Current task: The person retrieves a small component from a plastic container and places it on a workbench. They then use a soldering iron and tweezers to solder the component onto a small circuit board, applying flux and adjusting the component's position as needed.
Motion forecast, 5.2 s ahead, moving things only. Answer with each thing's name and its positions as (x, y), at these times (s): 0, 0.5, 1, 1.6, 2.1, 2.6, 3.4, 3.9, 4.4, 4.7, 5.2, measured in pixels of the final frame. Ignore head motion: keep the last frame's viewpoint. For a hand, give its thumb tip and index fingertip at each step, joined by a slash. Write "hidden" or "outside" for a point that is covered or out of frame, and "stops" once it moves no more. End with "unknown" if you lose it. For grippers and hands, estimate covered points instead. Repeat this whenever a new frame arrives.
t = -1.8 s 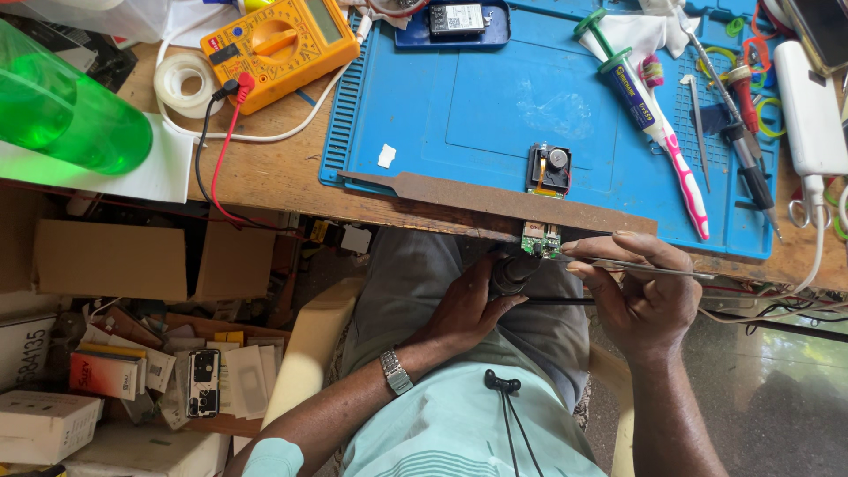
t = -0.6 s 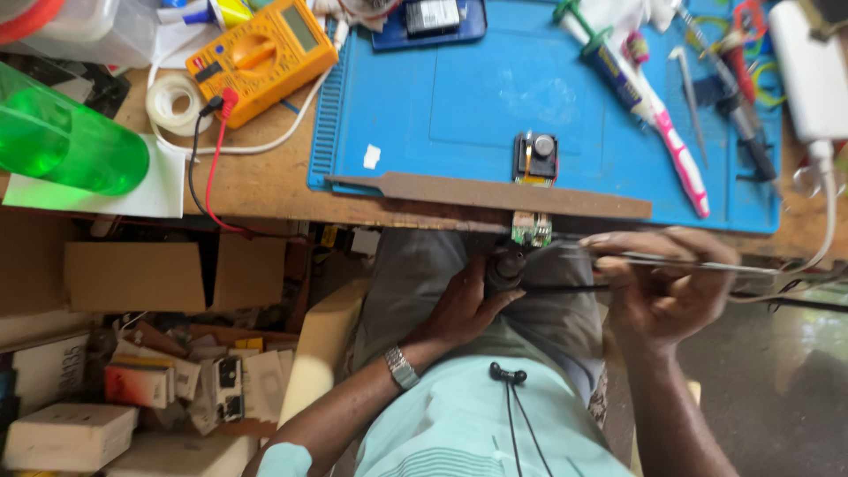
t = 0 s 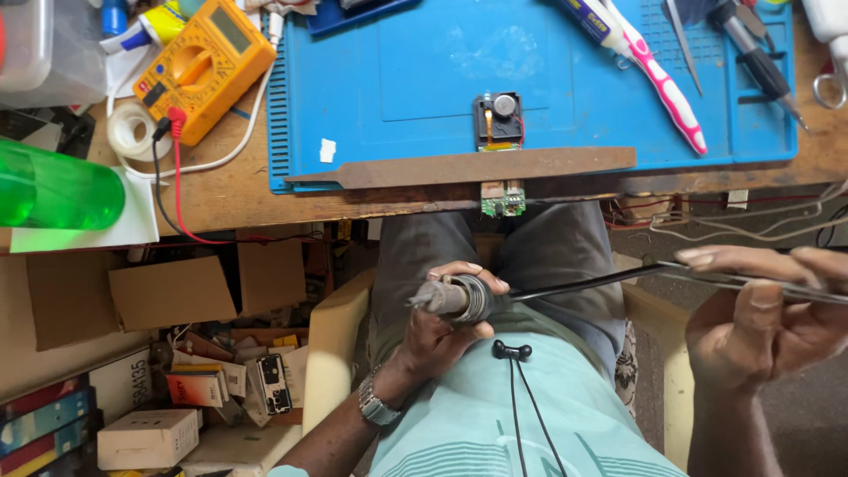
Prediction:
hot air gun handpiece: (464, 298) (729, 191) hidden hidden hidden hidden hidden hidden hidden hidden hidden
metal tweezers: (755, 282) hidden hidden hidden (762, 427) (765, 419) (769, 421) (776, 415) (782, 413) (785, 412) (791, 410)
left hand: (491, 335)/(474, 273) (843, 286)/(814, 165) (598, 346)/(560, 180) (351, 345)/(315, 306) (359, 400)/(333, 358) (355, 387)/(331, 339) (359, 393)/(333, 345) (493, 250)/(496, 231) (482, 152)/(489, 140) (527, 136)/(538, 142) (570, 140)/(580, 145)
right hand: (766, 286)/(785, 267) (704, 303)/(766, 245) (844, 433)/outside (756, 389)/(767, 391) (735, 415)/(734, 424) (736, 413)/(737, 420) (742, 415)/(746, 424) (747, 405)/(751, 413) (734, 395)/(740, 399) (752, 397)/(751, 392) (771, 412)/(766, 409)

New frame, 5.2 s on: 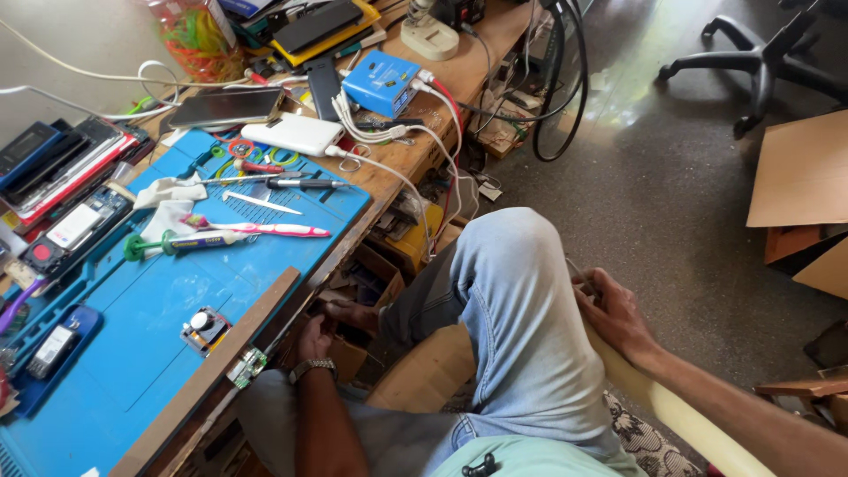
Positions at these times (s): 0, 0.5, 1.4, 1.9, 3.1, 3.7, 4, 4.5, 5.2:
hot air gun handpiece: hidden hidden hidden hidden outside (305, 457) (311, 457) (334, 389) (338, 385)
metal tweezers: (580, 276) (685, 98) hidden hidden (124, 376) (129, 379) (138, 326) (238, 271) (238, 230)
left hand: (322, 286)/(332, 281) (345, 336)/(346, 330) (309, 399)/(317, 396) (119, 398)/(117, 394) (319, 458)/(308, 451) (338, 441)/(323, 437) (338, 442)/(320, 437) (348, 390)/(329, 377) (352, 384)/(332, 375)
right hand: (574, 290)/(578, 288) (652, 109)/(646, 127) unknown

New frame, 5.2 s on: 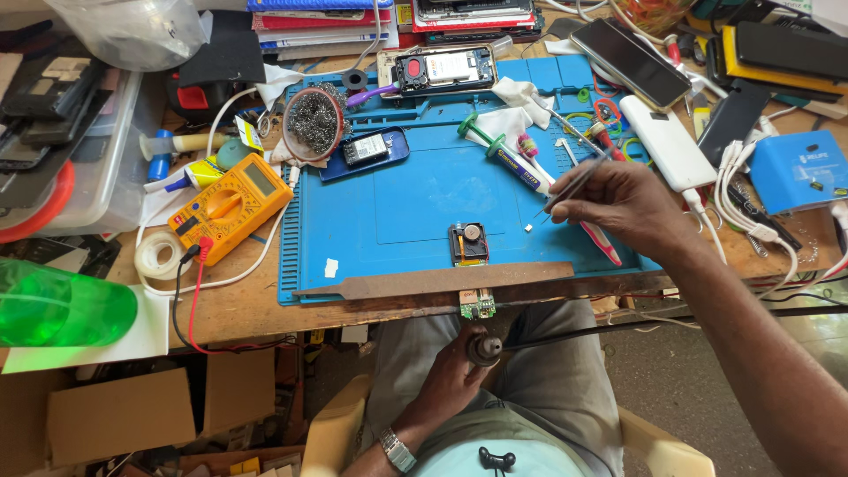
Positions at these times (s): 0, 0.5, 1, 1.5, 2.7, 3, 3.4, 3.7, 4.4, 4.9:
hot air gun handpiece: (484, 348) (486, 349) (486, 349) (484, 348) (484, 347) (485, 348) (486, 349) (488, 337) (482, 330) (481, 333)
metal tweezers: (575, 184) (579, 178) (577, 181) (577, 190) (600, 192) (601, 195) (618, 187) (545, 186) (663, 163) (599, 220)
tiny silver component: (527, 228) (527, 228) (532, 230) (531, 229) (543, 232) stops
left hand: (494, 359)/(487, 337) (494, 361)/(488, 336) (497, 359)/(487, 336) (498, 358)/(489, 337) (500, 359)/(488, 336) (500, 359)/(489, 338) (501, 359)/(491, 340) (501, 354)/(488, 331) (497, 345)/(485, 317) (497, 349)/(480, 312)
right hand: (560, 208)/(558, 201) (559, 206)/(553, 198) (559, 210)/(552, 200) (560, 217)/(551, 206) (571, 221)/(567, 209) (573, 223)/(571, 213) (594, 190)/(587, 189) (538, 219)/(560, 208) (641, 167)/(614, 197) (579, 220)/(567, 210)

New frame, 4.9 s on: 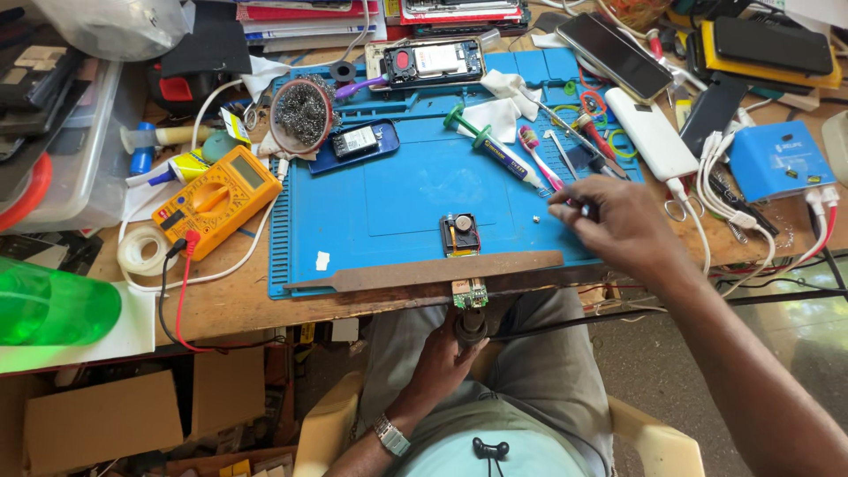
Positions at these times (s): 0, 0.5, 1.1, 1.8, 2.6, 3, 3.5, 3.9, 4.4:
metal tweezers: (583, 208) (594, 209) (607, 210) (605, 214) (631, 235) (594, 293) (579, 291) (576, 297) (573, 296)
tiny silver component: (535, 220) (535, 220) (535, 220) (539, 223) (547, 240) (507, 300) (500, 301) stops
right hand: (564, 208)/(553, 199) (606, 166)/(580, 176) (571, 221)/(572, 207) (569, 224)/(571, 213) (587, 241)/(628, 223) (556, 304)/(585, 280) (548, 300)/(574, 279) (546, 303)/(568, 289) (543, 303)/(563, 289)

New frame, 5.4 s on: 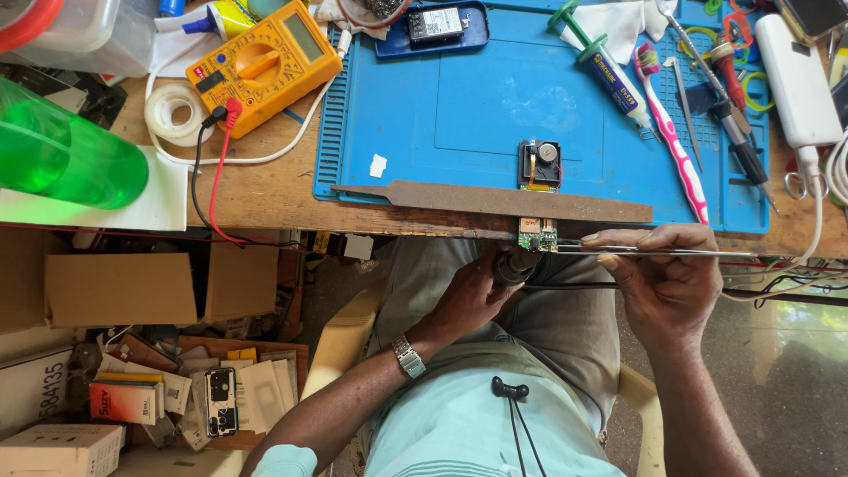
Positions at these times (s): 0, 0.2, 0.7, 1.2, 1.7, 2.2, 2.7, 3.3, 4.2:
right hand: (610, 254)/(651, 244) (608, 256)/(649, 239) (607, 258)/(643, 240) (604, 258)/(638, 238) stops

